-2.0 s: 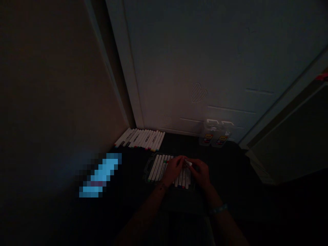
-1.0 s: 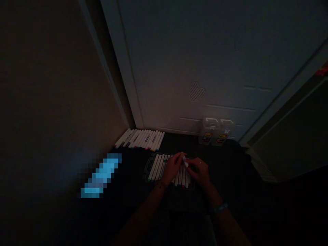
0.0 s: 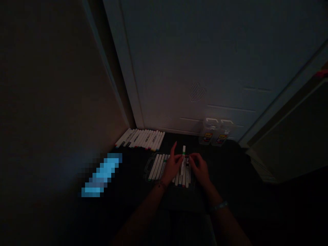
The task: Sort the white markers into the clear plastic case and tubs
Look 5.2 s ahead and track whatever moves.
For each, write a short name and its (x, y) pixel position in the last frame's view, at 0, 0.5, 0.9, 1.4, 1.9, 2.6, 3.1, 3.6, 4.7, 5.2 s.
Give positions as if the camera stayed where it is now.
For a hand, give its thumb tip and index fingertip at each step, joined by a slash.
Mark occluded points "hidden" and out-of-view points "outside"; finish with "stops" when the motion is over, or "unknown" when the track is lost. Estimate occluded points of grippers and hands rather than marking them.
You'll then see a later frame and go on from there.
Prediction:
white marker with green band: (183, 159) (192, 161) (195, 163) (196, 166) (196, 167) (193, 166) (193, 169) (194, 171) stops
left hand: (184, 157)/(178, 145) (188, 161)/(190, 154) (187, 160)/(190, 159) (182, 192)/(184, 168) (182, 189)/(184, 170) (177, 190)/(176, 168) (196, 189)/(193, 167) (196, 189)/(193, 167) (195, 188)/(196, 170) (195, 189)/(196, 170)
right hand: (191, 159)/(190, 156) (198, 154)/(193, 154) (201, 153)/(198, 150) (201, 155)/(199, 151) (199, 155)/(197, 151) (199, 154)/(197, 150) (194, 157)/(192, 154) (194, 158)/(193, 155) (193, 154)/(193, 157) (191, 156)/(192, 158)

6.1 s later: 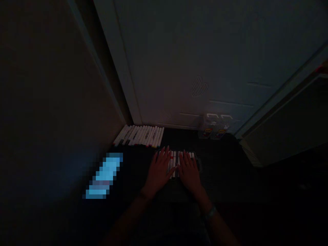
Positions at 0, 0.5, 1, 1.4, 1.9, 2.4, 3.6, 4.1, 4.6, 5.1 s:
clear plastic marker case with white label: (176, 165) (176, 165) (176, 165) (176, 165) (176, 165) (176, 165) (181, 165) (183, 165) (184, 165) (188, 163)
right hand: (179, 165)/(180, 153) (182, 166)/(181, 153) (183, 164)/(180, 153) (187, 164)/(184, 153) (188, 159)/(185, 148) (186, 160)/(183, 150) (205, 173)/(203, 163) (209, 167)/(206, 159) (207, 168)/(203, 159) (203, 171)/(197, 161)

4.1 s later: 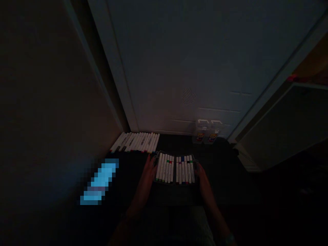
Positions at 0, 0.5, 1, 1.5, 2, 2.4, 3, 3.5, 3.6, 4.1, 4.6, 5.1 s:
clear plastic marker case with white label: (175, 169) (177, 168) (180, 166) (181, 164) (179, 164) (178, 164) (176, 163) stops
left hand: (151, 166)/(149, 156) (159, 168)/(155, 159) (168, 171)/(168, 160) (177, 173)/(177, 162) (185, 178)/(174, 160) (181, 175)/(171, 158) (171, 160)/(171, 152) (170, 152)/(170, 149) (170, 152)/(170, 150) (170, 152)/(170, 152) stops
right hand: (201, 170)/(198, 163) (197, 171)/(195, 163) (194, 173)/(189, 165) (189, 174)/(185, 165) (185, 178)/(185, 167) (188, 179)/(183, 168) (186, 159)/(186, 150) (186, 155)/(186, 151) (186, 155)/(186, 151) (186, 155)/(186, 153) stops

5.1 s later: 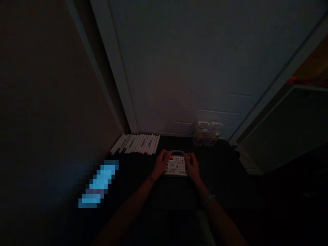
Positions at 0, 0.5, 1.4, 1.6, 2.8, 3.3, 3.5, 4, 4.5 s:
clear plastic marker case with white label: (176, 164) (177, 164) (181, 157) (182, 159) (179, 156) (181, 156) (183, 157) (180, 154) (184, 156)
left hand: (170, 154)/(171, 155) (170, 154)/(171, 155) (174, 163)/(175, 155) (171, 164)/(178, 161) (174, 158)/(169, 154) (176, 160)/(170, 157) (178, 162)/(173, 159) (175, 160)/(172, 160) (179, 165)/(177, 158)
right hand: (187, 157)/(186, 157) (187, 157)/(186, 157) (195, 156)/(195, 148) (197, 154)/(188, 150) (188, 158)/(189, 150) (189, 158)/(193, 150) (192, 157)/(195, 151) (188, 160)/(194, 149) (192, 161)/(197, 153)

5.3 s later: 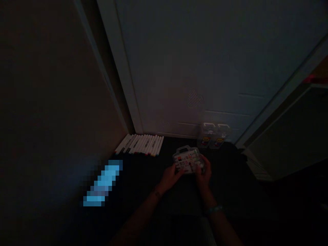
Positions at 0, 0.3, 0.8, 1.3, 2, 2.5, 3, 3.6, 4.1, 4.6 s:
clear plastic marker case with white label: (188, 161) (186, 156) (181, 155) (181, 152) (182, 160) stops
left hand: (184, 170)/(183, 165) (181, 165)/(179, 158) (173, 158)/(169, 150) (174, 158)/(170, 150) (177, 162)/(175, 157) stops
right hand: (199, 163)/(203, 154) (198, 160)/(200, 152) (188, 164)/(189, 157) (189, 162)/(189, 156) (193, 160)/(195, 154) (194, 160)/(195, 154) (194, 160)/(195, 155) (194, 160)/(195, 155) (194, 160)/(195, 154) (194, 160)/(197, 151)

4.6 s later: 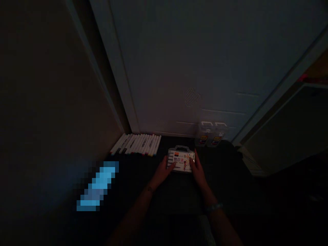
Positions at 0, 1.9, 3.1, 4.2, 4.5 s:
clear plastic marker case with white label: (181, 160) hidden (227, 148) (234, 152) hidden
empty clear plastic tub with handle: (217, 135) (217, 135) (217, 135) (225, 140) (227, 141)
left hand: (175, 163)/(174, 157) (176, 164)/(180, 160) stops

